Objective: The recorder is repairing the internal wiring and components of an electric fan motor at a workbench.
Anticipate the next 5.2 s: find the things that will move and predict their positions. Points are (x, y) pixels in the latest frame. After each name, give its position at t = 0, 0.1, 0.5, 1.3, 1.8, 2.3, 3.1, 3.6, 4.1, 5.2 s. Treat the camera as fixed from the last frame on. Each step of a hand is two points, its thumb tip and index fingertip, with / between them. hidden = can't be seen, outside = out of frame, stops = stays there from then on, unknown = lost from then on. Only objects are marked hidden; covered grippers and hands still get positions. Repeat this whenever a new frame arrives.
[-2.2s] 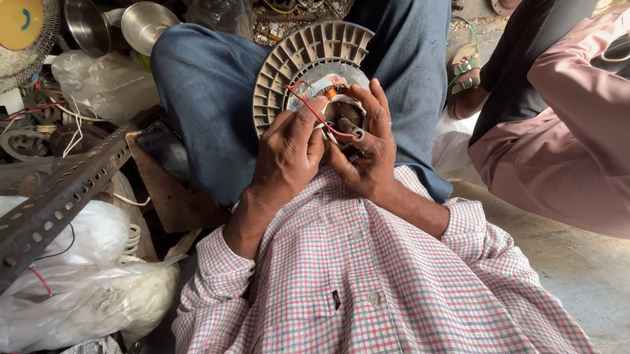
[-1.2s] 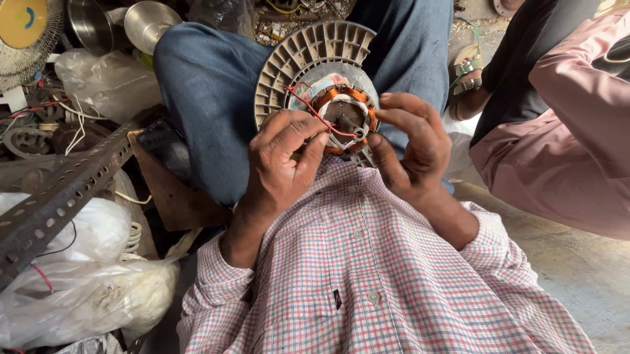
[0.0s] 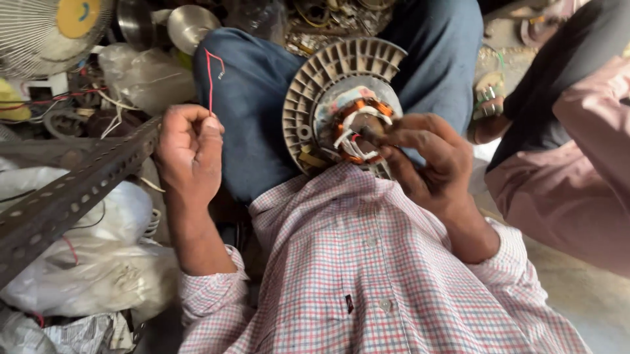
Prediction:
fan motor with copper coils and ribbed housing: (352, 114) (350, 117) (350, 129) (361, 112) (364, 118) (360, 107) (358, 106) (354, 113) (362, 108) (365, 105)
left hand: (212, 120)/(209, 119) (221, 119)/(219, 117) outside (377, 145)/(374, 134) (371, 156)/(373, 148) (365, 144)/(375, 136) (369, 139)/(380, 132) (331, 129)/(336, 120) (386, 149)/(388, 136) (386, 143)/(386, 139)
right hand: (384, 146)/(389, 136) (386, 147)/(391, 137) (385, 160)/(383, 153) (388, 151)/(384, 140) (396, 165)/(403, 145) (373, 152)/(377, 131) (354, 160)/(359, 144) (355, 159)/(358, 147) (349, 160)/(360, 143) (354, 157)/(361, 146)

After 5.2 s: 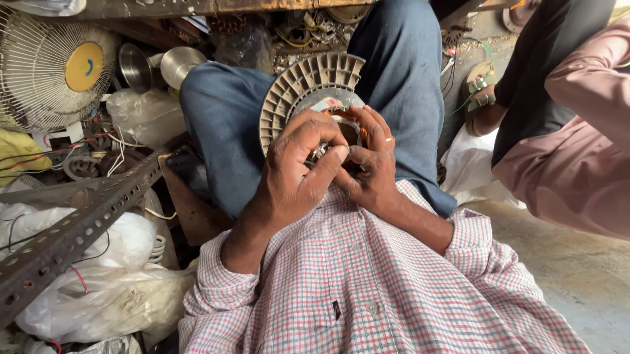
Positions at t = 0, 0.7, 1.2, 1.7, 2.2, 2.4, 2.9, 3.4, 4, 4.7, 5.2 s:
fan motor with copper coils and ribbed housing: (327, 116) (327, 119) (330, 118) (329, 122) (325, 122) (328, 125) (336, 125) (345, 134) (348, 127) (344, 133) (343, 133)
left hand: (340, 149)/(340, 146) (343, 154)/(337, 139) (342, 156)/(346, 151) (292, 153)/(288, 134) (324, 152)/(321, 145) (324, 159)/(323, 147) (329, 162)/(334, 157) (327, 163)/(328, 141) (328, 167)/(350, 156) (338, 164)/(350, 156) (343, 165)/(351, 154)
right hand: (331, 165)/(338, 154) (329, 166)/(338, 154) (330, 166)/(339, 154) (332, 166)/(339, 158) (334, 171)/(337, 157) (334, 169)/(339, 158) (345, 176)/(347, 164) (346, 165)/(344, 144) (357, 171)/(353, 141) (358, 178)/(360, 159) (355, 183)/(355, 164)

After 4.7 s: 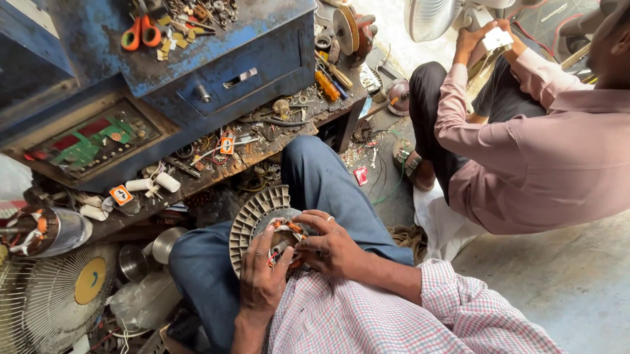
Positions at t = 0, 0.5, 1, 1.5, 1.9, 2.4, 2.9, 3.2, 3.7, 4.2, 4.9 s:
fan motor with copper coils and ribbed housing: (277, 233) (275, 233) (270, 234) (258, 231) (258, 234) (261, 235) (261, 234) (266, 232) (269, 231) (271, 233) (276, 242)
left hand: (285, 258)/(291, 247) (286, 257)/(288, 246) (283, 252)/(281, 237) (270, 251)/(264, 243) (252, 248)/(248, 246) (263, 260)/(254, 253) (257, 261)/(252, 244) (257, 251)/(259, 244) (264, 257)/(262, 249) (250, 262)/(245, 259) (175, 283)/(182, 273)
right hand: (304, 261)/(296, 246) (304, 266)/(295, 251) (297, 263)/(289, 246) (289, 255)/(282, 245) (289, 255)/(284, 244) (290, 254)/(286, 244) (291, 252)/(286, 243) (292, 254)/(289, 243) (295, 254)/(291, 242) (298, 257)/(292, 243) (326, 208)/(327, 197)

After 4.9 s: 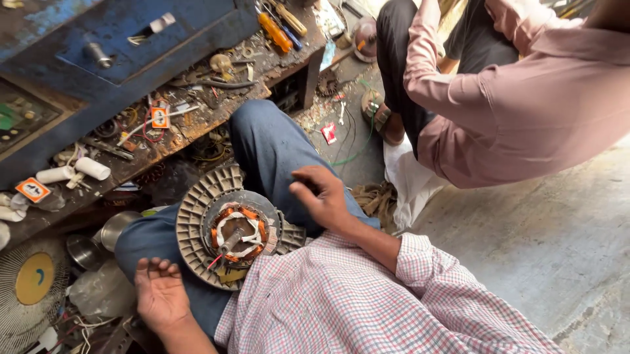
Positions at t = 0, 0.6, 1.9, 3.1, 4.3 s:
left hand: (138, 278)/(144, 265) (146, 274)/(152, 260) (131, 289)/(164, 293) (136, 279)/(153, 267) (136, 279)/(153, 267)
right hand: (294, 189)/(295, 177) (288, 196)/(286, 184) stops

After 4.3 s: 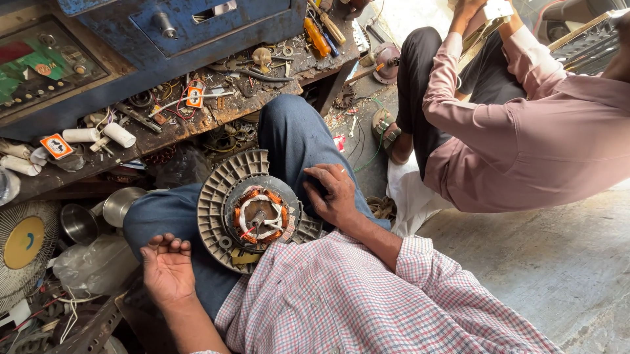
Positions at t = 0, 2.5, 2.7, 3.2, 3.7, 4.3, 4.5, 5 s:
left hand: (139, 250)/(158, 241) outside/(357, 347) (123, 292)/(136, 261) (158, 215)/(159, 201) stops

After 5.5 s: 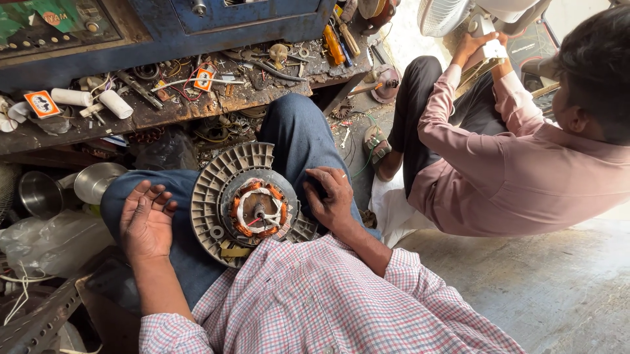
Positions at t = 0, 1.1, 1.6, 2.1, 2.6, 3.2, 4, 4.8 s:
left hand: (144, 197)/(146, 183) (144, 197)/(146, 183) (143, 197)/(145, 183) (144, 199)/(145, 185) (148, 195)/(152, 182) (149, 189)/(166, 188) (154, 188)/(164, 182) (141, 203)/(149, 198)
right hand: (307, 185)/(309, 171) (307, 185)/(309, 171) (307, 185)/(309, 171) (307, 186)/(309, 172) (309, 188)/(309, 177) (310, 185)/(312, 173) (311, 177)/(314, 164) (629, 108)/outside

